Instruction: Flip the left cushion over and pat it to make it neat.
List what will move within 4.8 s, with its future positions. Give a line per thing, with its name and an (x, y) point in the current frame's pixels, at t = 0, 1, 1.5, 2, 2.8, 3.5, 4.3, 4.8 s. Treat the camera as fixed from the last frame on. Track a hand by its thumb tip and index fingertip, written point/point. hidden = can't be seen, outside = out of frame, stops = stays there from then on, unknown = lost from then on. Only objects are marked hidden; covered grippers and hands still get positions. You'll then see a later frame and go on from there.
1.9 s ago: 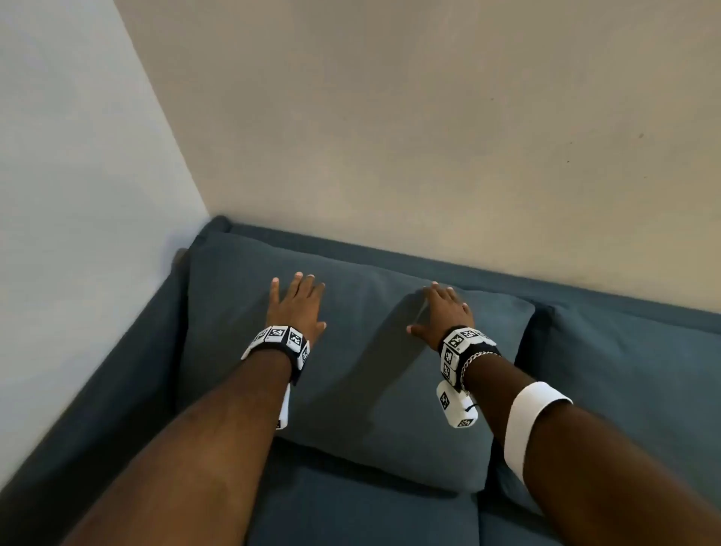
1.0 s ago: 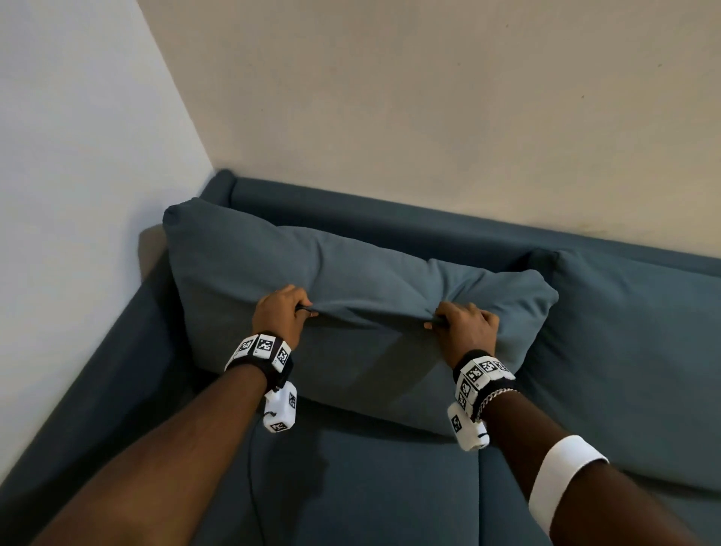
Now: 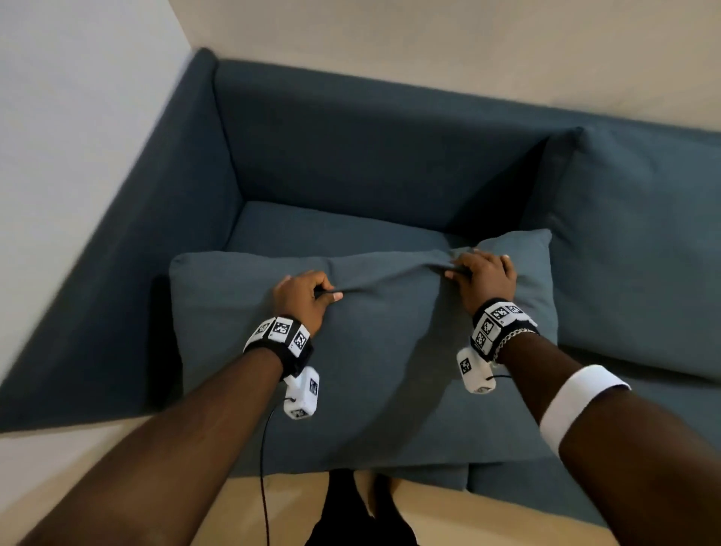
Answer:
large grey-blue sofa cushion: (370, 355) (361, 340) (343, 334) (301, 333) (323, 335) (336, 335) (323, 338) (338, 338)
left hand: (336, 295)/(327, 296) (325, 373)/(311, 316) (233, 354)/(224, 314) (229, 365)/(196, 329) (219, 368)/(196, 337) (183, 395)/(213, 414) (194, 377)/(221, 385) (175, 375)/(212, 387)
right hand: (447, 269)/(451, 261) (394, 311)/(411, 284) (229, 356)/(235, 319) (158, 257)/(179, 222) (160, 289)/(172, 254) (186, 347)/(194, 323) (183, 375)/(187, 346) (187, 388)/(189, 355)

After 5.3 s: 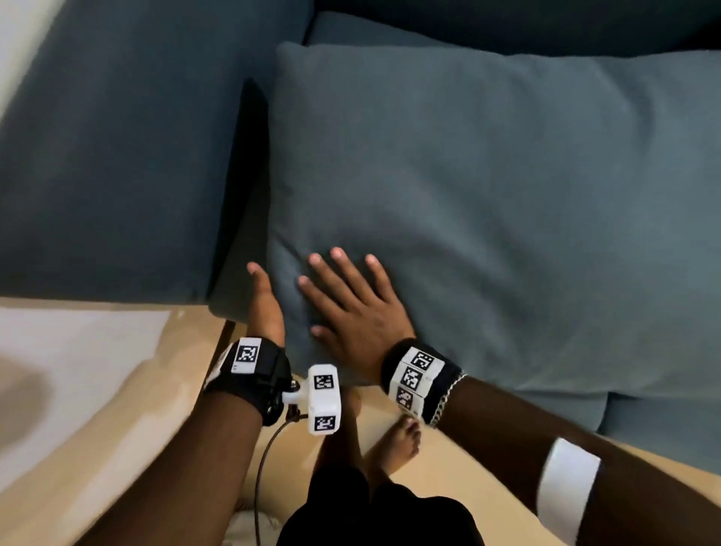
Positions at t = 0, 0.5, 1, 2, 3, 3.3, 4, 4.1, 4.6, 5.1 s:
large grey-blue sofa cushion: (524, 220) (501, 226) (502, 228) (554, 254) (573, 222) (576, 223) (566, 224) (561, 222) (545, 192) (552, 196)
left hand: (261, 254)/(303, 278) (308, 288)/(270, 264) (335, 287)/(312, 244) (325, 249)/(312, 203) (426, 199)/(398, 147) (484, 194)/(468, 143) (499, 198)/(472, 174) (499, 189)/(476, 171) (550, 144)/(533, 110) (622, 166)/(600, 131)
right hand: (319, 320)/(313, 269) (374, 314)/(389, 262) (396, 300)/(436, 258) (395, 263)/(418, 202) (512, 152)/(552, 64) (545, 167)/(557, 121) outside (616, 30)/outside (580, 122)/(571, 107) (690, 90)/(682, 71)

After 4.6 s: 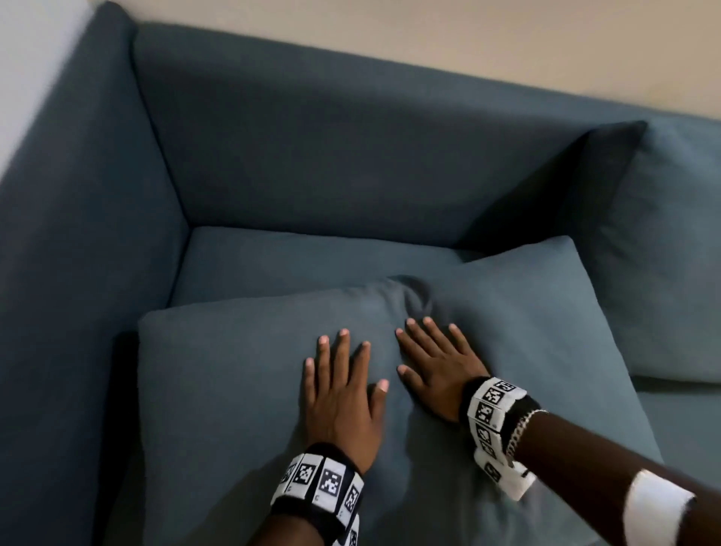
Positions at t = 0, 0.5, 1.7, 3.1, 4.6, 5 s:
large grey-blue sofa cushion: (389, 422) (398, 419) (453, 426) (428, 436) (417, 439) (417, 444)
left hand: (380, 382)/(365, 343) (443, 381)/(424, 341) (495, 391)/(458, 336) (503, 439)/(467, 363) (376, 449)/(370, 401) (358, 469)/(340, 419)
right hand: (397, 362)/(398, 323) (466, 323)/(466, 285) (567, 354)/(591, 299) (602, 443)/(634, 420) outside/(478, 477) (429, 534)/(450, 456)

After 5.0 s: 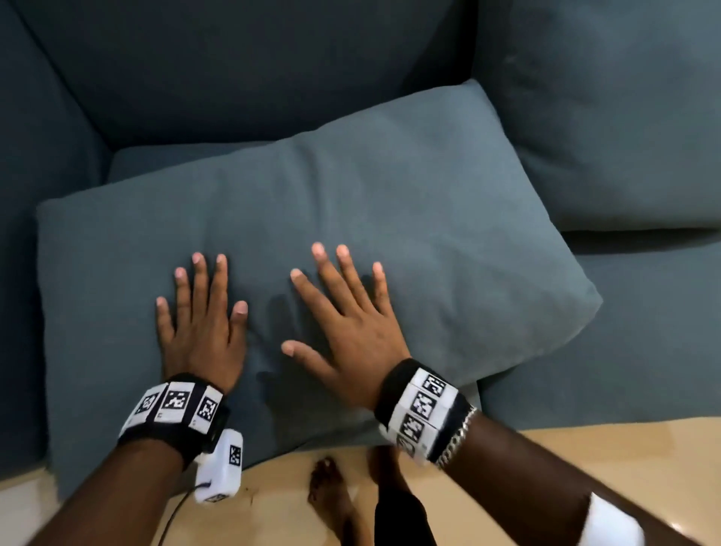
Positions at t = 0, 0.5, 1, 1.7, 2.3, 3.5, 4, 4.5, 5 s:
large grey-blue sofa cushion: (310, 287) (304, 294) (308, 285) (309, 283) (306, 280) (318, 280) (313, 278) (303, 273) (300, 266)
left hand: (239, 306)/(220, 265) (271, 333)/(243, 290) (231, 314)/(220, 274) (170, 342)/(132, 309) (156, 374)/(125, 338) (355, 226)/(343, 181) (363, 235)/(344, 190) stops
right hand: (287, 334)/(305, 260) (351, 257)/(372, 211) (303, 299)/(326, 234) (253, 346)/(238, 297) (212, 413)/(183, 362) (398, 192)/(409, 138) (438, 115)/(485, 47) (460, 129)/(497, 75) (566, 209)/(637, 187)

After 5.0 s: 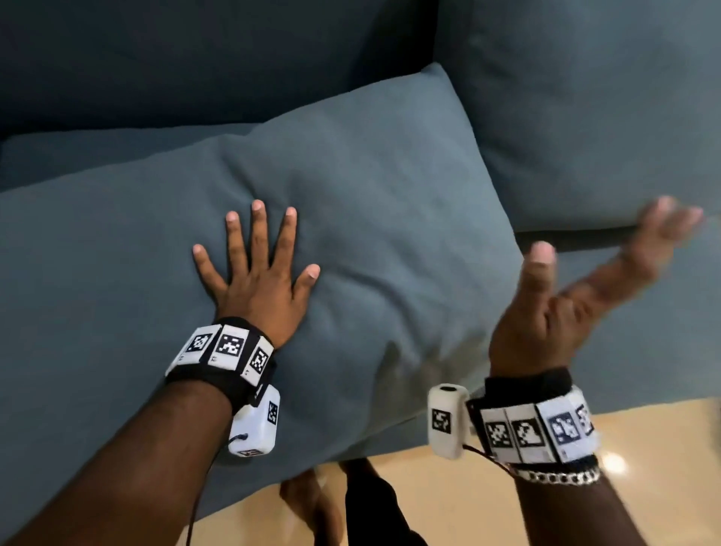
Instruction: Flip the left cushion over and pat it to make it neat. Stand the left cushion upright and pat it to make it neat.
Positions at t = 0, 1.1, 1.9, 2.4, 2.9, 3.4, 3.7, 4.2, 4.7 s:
large grey-blue sofa cushion: (231, 304) (232, 341) (234, 342) (225, 344) (236, 347) (194, 355) (99, 452) outside outside
left hand: (310, 264)/(283, 211) (296, 338)/(289, 282) (289, 391)/(275, 331) (285, 407)/(221, 343) (296, 453)/(271, 382) (244, 424)/(183, 454) (7, 264)/outside (305, 436)/(176, 105) (254, 294)/(16, 264)
right hand: (527, 252)/(606, 225) (387, 311)/(469, 263) (311, 296)/(337, 238) (318, 282)/(343, 209) (350, 310)/(370, 257) (397, 407)/(396, 353) (451, 227)/(447, 243) (254, 15)/(262, 46) (386, 123)/(400, 130)

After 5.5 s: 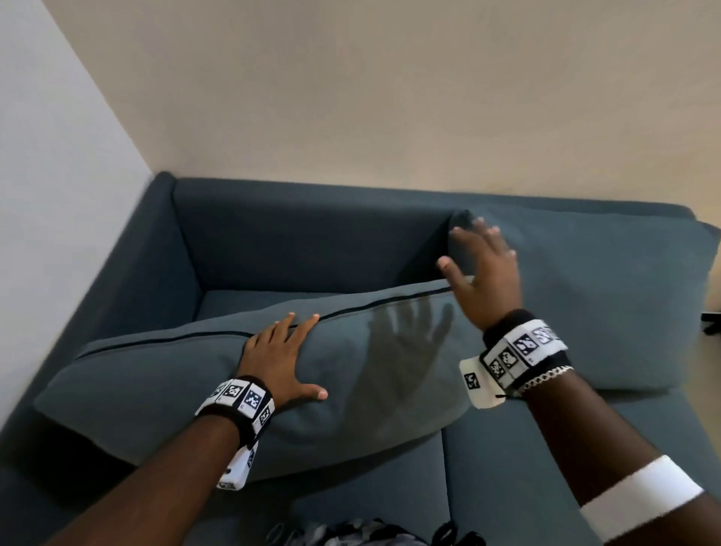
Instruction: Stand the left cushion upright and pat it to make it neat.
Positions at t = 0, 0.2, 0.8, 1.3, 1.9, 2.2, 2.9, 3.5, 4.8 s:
large grey-blue sofa cushion: (293, 383) (287, 381) (308, 383) (314, 385) (317, 395) (315, 396) (292, 397) (287, 407) (285, 393)
left hand: (328, 392)/(314, 313) (331, 392)/(316, 313) (340, 402)/(323, 321) (342, 407)/(324, 326) (342, 418)/(322, 335) (341, 421)/(321, 339) (314, 437)/(308, 351) (250, 437)/(239, 355) (132, 454)/(119, 364)
right hand: (442, 264)/(451, 240) (457, 273)/(475, 255) (438, 307)/(443, 301) (451, 282)/(455, 277) (435, 298)/(443, 267) (404, 318)/(407, 309) (346, 347)/(359, 312) (297, 375)/(314, 350) (148, 397)/(164, 365)

